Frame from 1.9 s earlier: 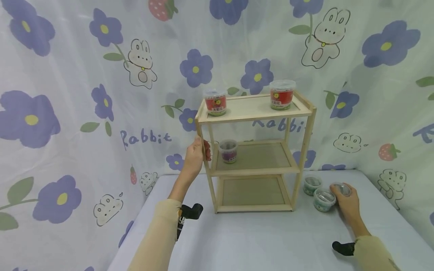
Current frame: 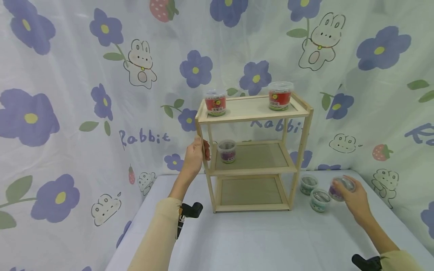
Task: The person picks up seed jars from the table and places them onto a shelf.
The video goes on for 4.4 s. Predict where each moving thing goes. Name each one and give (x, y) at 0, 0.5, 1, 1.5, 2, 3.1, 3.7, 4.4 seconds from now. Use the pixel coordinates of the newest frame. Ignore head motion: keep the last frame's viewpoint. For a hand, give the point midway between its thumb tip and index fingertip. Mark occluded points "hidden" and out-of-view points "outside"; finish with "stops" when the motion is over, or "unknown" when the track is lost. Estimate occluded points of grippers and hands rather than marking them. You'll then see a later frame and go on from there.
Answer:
purple-label seed jar: (341, 188) (318, 187) (306, 181) (288, 167) (274, 149) stops
right hand: (337, 180) (311, 180) (297, 174) (279, 160) (266, 138) (265, 137) (268, 135) (268, 130)

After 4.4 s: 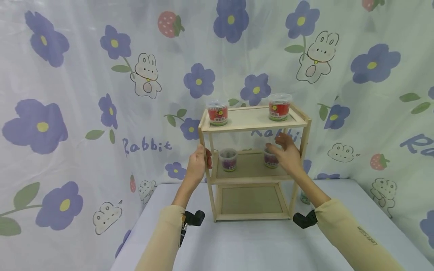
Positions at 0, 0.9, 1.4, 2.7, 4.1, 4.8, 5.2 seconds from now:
green-label seed jar: (319, 210) (319, 210) (319, 210) (319, 210) (321, 214) (318, 219) (303, 219)
right hand: (268, 138) (289, 157) (314, 167) (322, 196) (318, 206) (314, 210) (299, 211)

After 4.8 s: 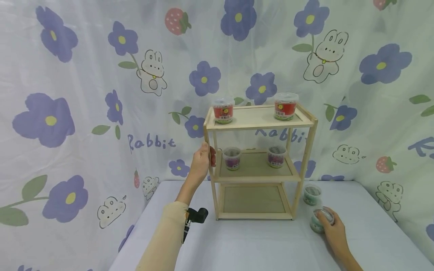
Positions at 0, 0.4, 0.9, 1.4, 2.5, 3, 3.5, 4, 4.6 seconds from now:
green-label seed jar: (321, 221) (306, 220) (283, 218) (256, 198) (231, 193) stops
right hand: (317, 211) (302, 212) (276, 210) (249, 191) (224, 188) (226, 188) (232, 188) (246, 188) (262, 193)

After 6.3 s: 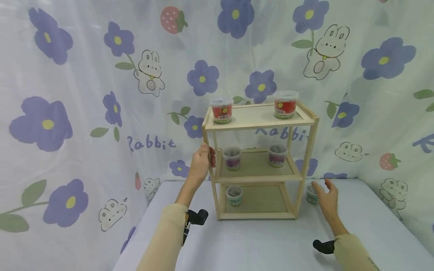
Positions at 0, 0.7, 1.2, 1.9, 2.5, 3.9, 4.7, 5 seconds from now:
green-label seed jar: (313, 193) (313, 193) (315, 194) (314, 201) (313, 218) (273, 198) (273, 193) (273, 193)
right hand: (316, 181) (311, 183) (312, 185) (308, 193) (306, 209) (263, 189) (266, 184) (266, 186)

